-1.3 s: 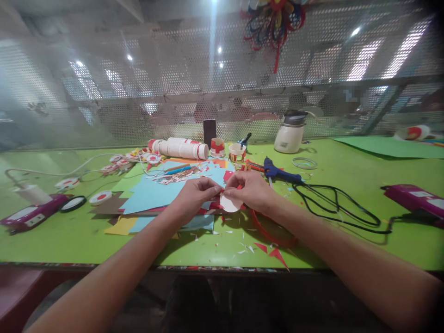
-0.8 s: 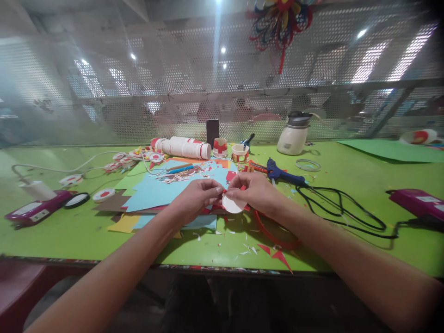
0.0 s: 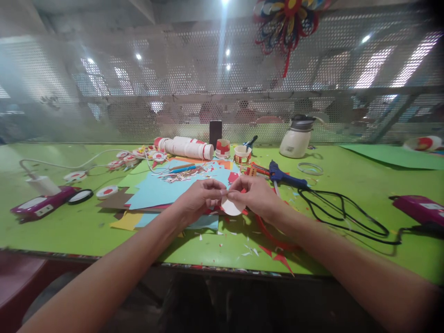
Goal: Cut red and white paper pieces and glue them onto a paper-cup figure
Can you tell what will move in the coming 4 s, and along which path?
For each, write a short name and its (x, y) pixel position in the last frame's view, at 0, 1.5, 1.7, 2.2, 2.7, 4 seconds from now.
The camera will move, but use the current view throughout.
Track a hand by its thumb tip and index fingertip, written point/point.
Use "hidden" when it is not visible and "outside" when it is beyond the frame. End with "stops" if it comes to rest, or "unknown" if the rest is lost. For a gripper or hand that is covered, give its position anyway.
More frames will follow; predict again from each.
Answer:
small white paper-cup figure with red trim: (232, 204) (233, 195) (230, 193) (227, 196) (226, 198) (229, 200)
left hand: (230, 193)/(226, 191) (230, 192)/(229, 184) (225, 186)/(228, 183) (222, 182)/(227, 186) (224, 183)/(227, 188) (227, 187)/(224, 190)
right hand: (229, 196)/(231, 195) (232, 185)/(237, 184) (232, 182)/(235, 184) (230, 190)/(233, 190) (226, 190)/(232, 191) (227, 190)/(232, 191)

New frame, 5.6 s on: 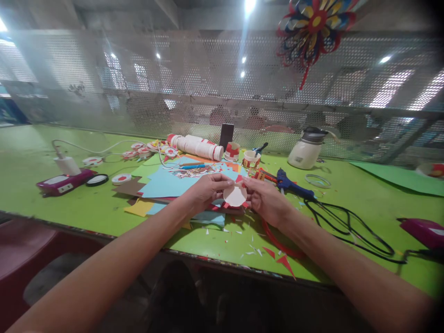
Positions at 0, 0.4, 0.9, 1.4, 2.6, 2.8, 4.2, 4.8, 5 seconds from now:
small white paper-cup figure with red trim: (235, 196) (236, 197) (232, 193) (188, 159) (178, 182) stops
scissors with red and yellow handles: (268, 227) (268, 227) (268, 227) (268, 227) (268, 227) (268, 227) (268, 227) (272, 216) (288, 214)
left hand: (236, 184)/(233, 184) (237, 184)/(233, 185) (235, 181)/(231, 185) (189, 151)/(187, 152) (271, 177)/(272, 187) (274, 178)/(274, 189) (228, 177)/(223, 184) (232, 189)/(230, 192) (236, 191)/(234, 195)
right hand: (243, 180)/(244, 188) (242, 183)/(244, 185) (244, 176)/(242, 186) (255, 174)/(256, 171) (287, 151)/(278, 153) (289, 149)/(279, 153) (304, 208)/(299, 211) (296, 238)/(282, 213) (306, 232)/(294, 208)

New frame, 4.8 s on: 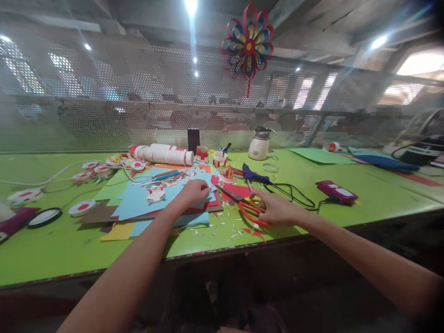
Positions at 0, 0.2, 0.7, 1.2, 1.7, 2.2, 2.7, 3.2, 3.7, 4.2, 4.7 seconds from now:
scissors with red and yellow handles: (244, 203) (254, 198) (274, 178) (273, 183) (248, 195) (239, 207) stops
small red paper sheet: (233, 191) (233, 191) (245, 193) (235, 188) (196, 165) (210, 184) (210, 181) (216, 169) (218, 168) (214, 161) (218, 163)
left hand: (210, 189)/(208, 192) (214, 191)/(212, 194) (242, 198)/(241, 189) (231, 185)/(225, 183) (194, 164)/(190, 166) (206, 179)/(208, 174) (204, 176)/(205, 169) (215, 179)/(213, 162) (220, 187)/(223, 174) (213, 173)/(215, 173) (214, 173)/(210, 175)
right hand: (263, 214)/(251, 199) (268, 208)/(258, 193) (284, 197)/(276, 176) (283, 201)/(273, 181) (263, 208)/(253, 190) (249, 205)/(246, 200) (220, 180)/(217, 162) (227, 170)/(233, 154) (232, 168)/(235, 153) (230, 177)/(228, 170) (232, 171)/(232, 174)

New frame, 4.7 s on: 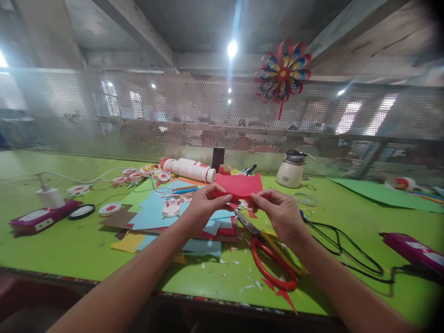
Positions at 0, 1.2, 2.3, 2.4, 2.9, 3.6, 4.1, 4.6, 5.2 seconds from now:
left hand: (233, 197)/(228, 198) (227, 210)/(236, 182) (231, 194)/(231, 197) (231, 193)/(230, 197) (234, 196)/(223, 200) (234, 197)/(219, 178) (237, 205)/(239, 207) (241, 204)/(242, 206) (243, 206)/(244, 207)
right hand: (254, 197)/(254, 201) (252, 203)/(252, 193) (257, 201)/(257, 198) (258, 200)/(257, 199) (256, 196)/(261, 196) (254, 196)/(265, 175) (252, 200)/(256, 178) (248, 201)/(250, 186) (246, 203)/(250, 191)

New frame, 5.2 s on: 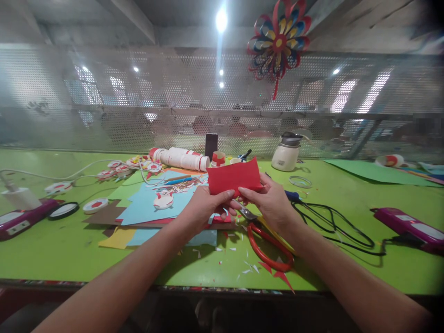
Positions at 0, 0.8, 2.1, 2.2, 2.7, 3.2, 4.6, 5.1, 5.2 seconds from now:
small red paper sheet: (234, 177) (233, 180) (232, 177) (231, 174) (228, 194) (219, 253) (211, 258) stops
left hand: (237, 192)/(238, 194) (238, 195)/(237, 196) (227, 180)/(238, 184) (227, 180)/(240, 185) (209, 177)/(206, 157) (208, 282)/(214, 288) (199, 294)/(202, 301) (200, 282)/(199, 296) (199, 281)/(198, 294)
right hand: (240, 189)/(244, 177) (238, 191)/(241, 181) (248, 183)/(249, 173) (246, 184)/(245, 178) (242, 196)/(243, 202) (234, 272)/(234, 278) (240, 269)/(240, 279) (233, 263)/(244, 272) (233, 260)/(243, 269)

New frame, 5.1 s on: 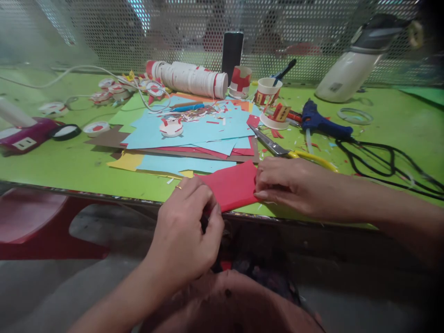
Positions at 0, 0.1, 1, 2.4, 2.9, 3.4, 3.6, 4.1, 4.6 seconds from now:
small red paper sheet: (230, 187) (230, 187) (232, 186) (230, 183) (233, 185) (235, 187) (232, 186) (233, 189) (237, 178)
left hand: (217, 207)/(216, 218) (217, 206)/(216, 217) (216, 206)/(213, 217) (221, 219)/(235, 205) (223, 223)/(233, 209) (224, 222)/(233, 209) (224, 223)/(232, 209) (212, 231)/(226, 213) (234, 234)/(235, 198)
right hand: (257, 193)/(267, 202) (256, 191)/(266, 200) (257, 190)/(263, 194) (269, 203)/(244, 203) (292, 205)/(256, 198) (304, 205)/(267, 189) (271, 228)/(253, 206) (276, 221)/(271, 201) (250, 235)/(248, 196)

